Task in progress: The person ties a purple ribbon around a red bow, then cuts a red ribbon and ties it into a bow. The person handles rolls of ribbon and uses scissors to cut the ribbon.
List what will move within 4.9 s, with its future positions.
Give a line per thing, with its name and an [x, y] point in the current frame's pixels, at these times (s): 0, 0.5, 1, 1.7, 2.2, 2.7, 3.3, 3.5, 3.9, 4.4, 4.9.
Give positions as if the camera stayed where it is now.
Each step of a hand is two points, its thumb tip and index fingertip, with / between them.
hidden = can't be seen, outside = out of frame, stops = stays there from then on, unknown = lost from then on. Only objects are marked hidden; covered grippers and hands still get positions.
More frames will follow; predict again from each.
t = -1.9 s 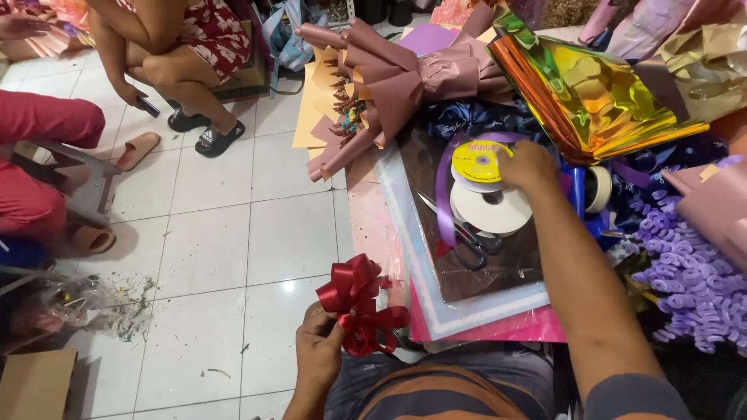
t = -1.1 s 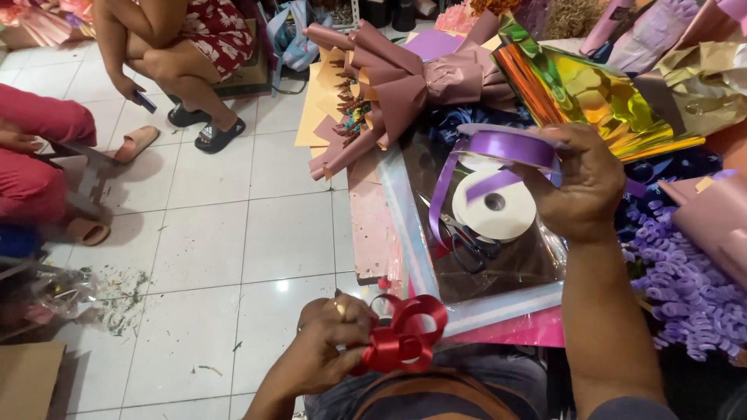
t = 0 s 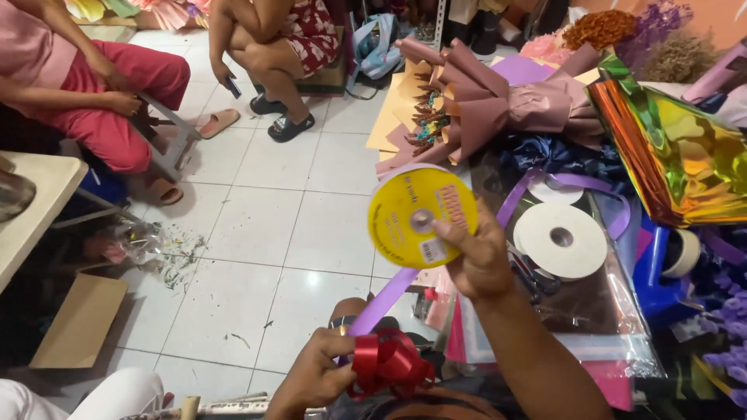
red ribbon bow: [388, 364] [378, 347] [324, 314] [305, 290] [271, 316] [251, 335] hidden hidden hidden [254, 349] [409, 386]
purple ribbon spool with yellow label: [423, 217] [528, 184] [603, 225] [578, 227] stops
black-handled scissors: [531, 275] [531, 275] [531, 275] [549, 305] [596, 348] [584, 304] [566, 299] [562, 292] [549, 272] [526, 271] [531, 278]
strip of purple ribbon: hidden hidden hidden hidden hidden hidden hidden hidden hidden [310, 301] [413, 345]
left hand: [363, 365]/[381, 364] [365, 349]/[378, 350] [313, 316]/[322, 312] [289, 296]/[306, 273] [223, 292]/[268, 304] [198, 311]/[251, 327] unknown
right hand: [438, 226]/[441, 192] [537, 200]/[545, 170] [597, 218]/[620, 223] [540, 327]/[552, 324] [597, 369]/[576, 373] [581, 319]/[566, 327] [552, 324]/[565, 326] [549, 313]/[558, 319] [541, 286]/[545, 299] [518, 300]/[527, 284] [419, 290]/[379, 269]

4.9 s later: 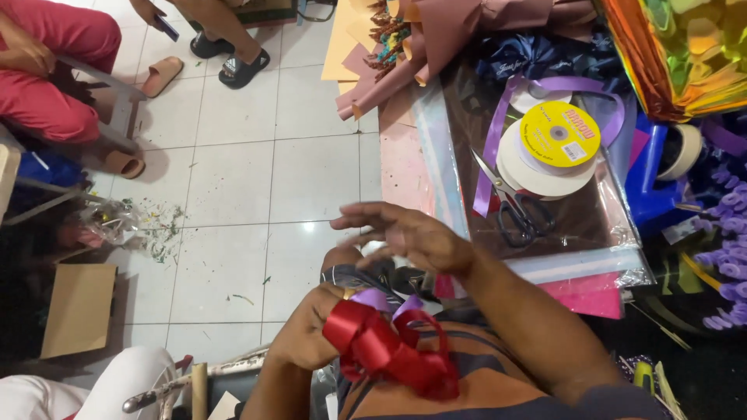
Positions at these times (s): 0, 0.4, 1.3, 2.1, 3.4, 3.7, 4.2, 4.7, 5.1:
red ribbon bow: [385, 348] [359, 291] [388, 224] [426, 231] [414, 226] [419, 231] [447, 260] [428, 276] [416, 268]
strip of purple ribbon: [385, 303] [398, 257] [441, 262] [377, 211] [401, 281] [408, 260] [421, 221] [404, 263] [393, 270]
left hand: [360, 345]/[355, 355] [334, 286]/[340, 287] [375, 240]/[379, 231] [426, 244]/[421, 244] [420, 237]/[414, 241] [422, 242]/[415, 246] [433, 268]/[438, 270] [406, 285]/[412, 282] [394, 271]/[401, 271]
right hand: [386, 241]/[342, 224] [427, 253]/[420, 259] [473, 288]/[468, 264] [431, 257]/[430, 246] [417, 259]/[411, 247] [418, 251]/[415, 251] [416, 152]/[413, 154] [442, 195]/[410, 165] [423, 252]/[404, 241]

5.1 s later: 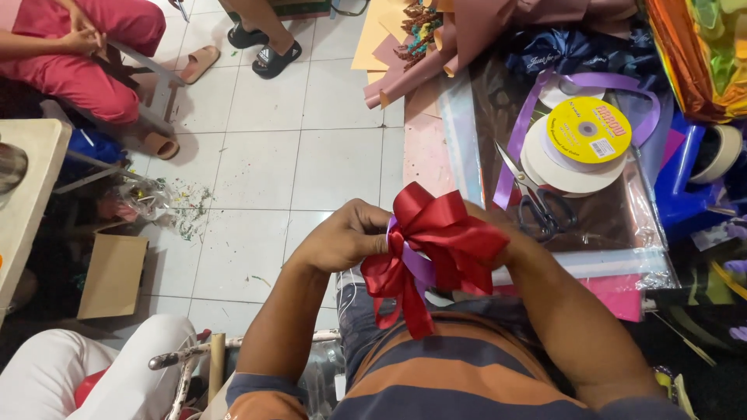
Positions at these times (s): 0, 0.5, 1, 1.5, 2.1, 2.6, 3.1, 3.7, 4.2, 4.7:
red ribbon bow: [432, 251] [443, 253] [464, 254] [443, 260] [418, 255] [352, 273] [335, 277] [378, 267] [413, 298] [425, 296]
strip of purple ribbon: [409, 251] [420, 259] [433, 250] [455, 221] [445, 223] [423, 218] [415, 222] [421, 229] [419, 224] [425, 234]
left hand: [410, 248]/[417, 249] [417, 255]/[424, 253] [432, 257]/[450, 254] [444, 251]/[431, 249] [424, 244]/[424, 239] [391, 225]/[401, 236] [384, 230]/[390, 249] [402, 213]/[412, 227] [400, 241]/[415, 248] [416, 254]/[428, 264]
right hand: [440, 237]/[422, 227] [451, 245]/[438, 238] [455, 257]/[445, 245] [480, 214]/[469, 211] [468, 217]/[462, 218] [437, 210]/[425, 203] [447, 219]/[445, 225] [434, 249]/[430, 247] [419, 243]/[414, 224] [442, 227]/[435, 237]

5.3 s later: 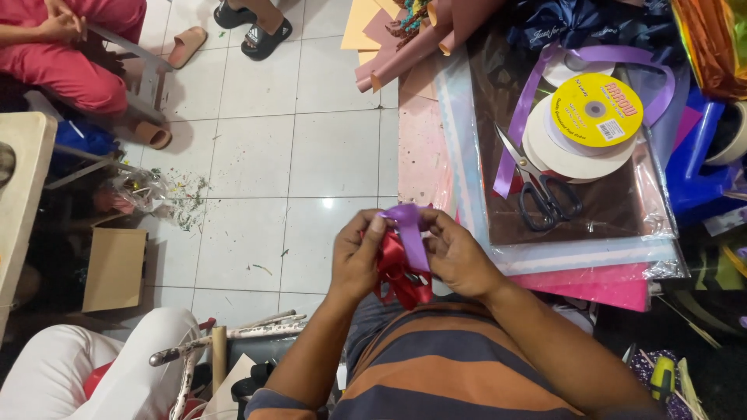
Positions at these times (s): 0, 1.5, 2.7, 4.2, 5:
red ribbon bow: [400, 274] [397, 290] [401, 302] [405, 298] [405, 294]
strip of purple ribbon: [407, 229] [415, 221] [393, 221] [407, 233] [425, 229]
left hand: [378, 221]/[394, 227] [389, 237]/[400, 243] [416, 255]/[429, 249] [414, 243]/[435, 237] [412, 247]/[420, 241]
right hand: [409, 255]/[410, 212] [422, 235]/[409, 198] [403, 224]/[400, 217] [442, 227]/[416, 228] [468, 212]/[465, 212]

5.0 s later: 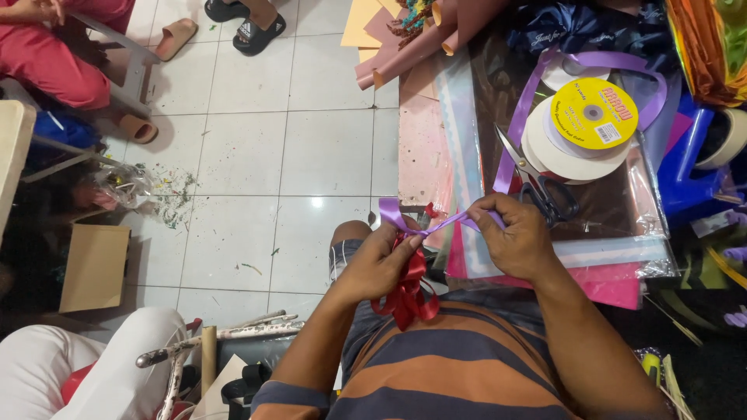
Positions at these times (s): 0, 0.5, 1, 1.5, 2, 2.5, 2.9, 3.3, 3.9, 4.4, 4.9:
red ribbon bow: [407, 292] [411, 278] [414, 276] [397, 281] [393, 283] [408, 298] [408, 303] [409, 299] [415, 295] [415, 298] [431, 268]
strip of purple ribbon: [427, 226] [415, 214] [425, 226] [420, 218] [469, 208] [417, 227] [434, 217] [441, 221] [437, 208] [442, 228] [454, 220]
left hand: [414, 245]/[422, 239] [416, 244]/[409, 232] [423, 246]/[422, 231] [402, 231]/[411, 231] [401, 225]/[399, 220] [424, 234]/[424, 230] [428, 241]/[431, 242] [421, 234]/[429, 234] [431, 238]/[441, 223] [430, 249]/[441, 230] [433, 247]/[435, 219]
right hand: [471, 210]/[467, 211] [425, 232]/[423, 234] [421, 227]/[423, 248] [469, 218]/[455, 202] [625, 215]/[606, 218] [424, 232]/[424, 229] [436, 227]/[443, 229] [455, 220]/[452, 209] [434, 235]/[446, 216] [435, 230]/[437, 217] [437, 225]/[461, 230]

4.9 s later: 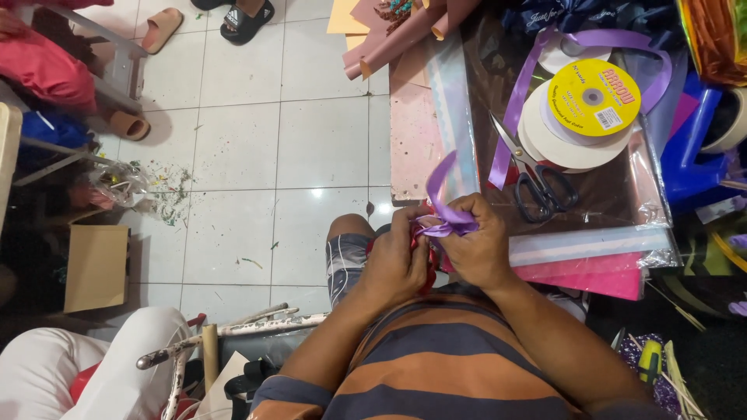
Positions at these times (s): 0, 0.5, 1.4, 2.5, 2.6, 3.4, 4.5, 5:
red ribbon bow: [423, 262] [366, 238] [354, 229] [417, 274] [421, 273] [407, 301] [402, 292] [395, 309]
strip of purple ribbon: [445, 212] [426, 210] [438, 205] [409, 253] [403, 252] [392, 235] [394, 231] [404, 217]
left hand: [424, 241]/[425, 212] [388, 225]/[388, 213] [411, 236]/[409, 189] [407, 223]/[421, 187] [406, 224]/[419, 192] [406, 232]/[424, 180] [403, 227]/[417, 218] [437, 252]/[454, 255]
right hand: [427, 218]/[453, 222] [496, 212]/[504, 218] [450, 154]/[457, 158] [420, 285]/[418, 288] [443, 232]/[438, 228] [433, 229]/[427, 193] [439, 272]/[430, 243] [420, 176]/[415, 183]

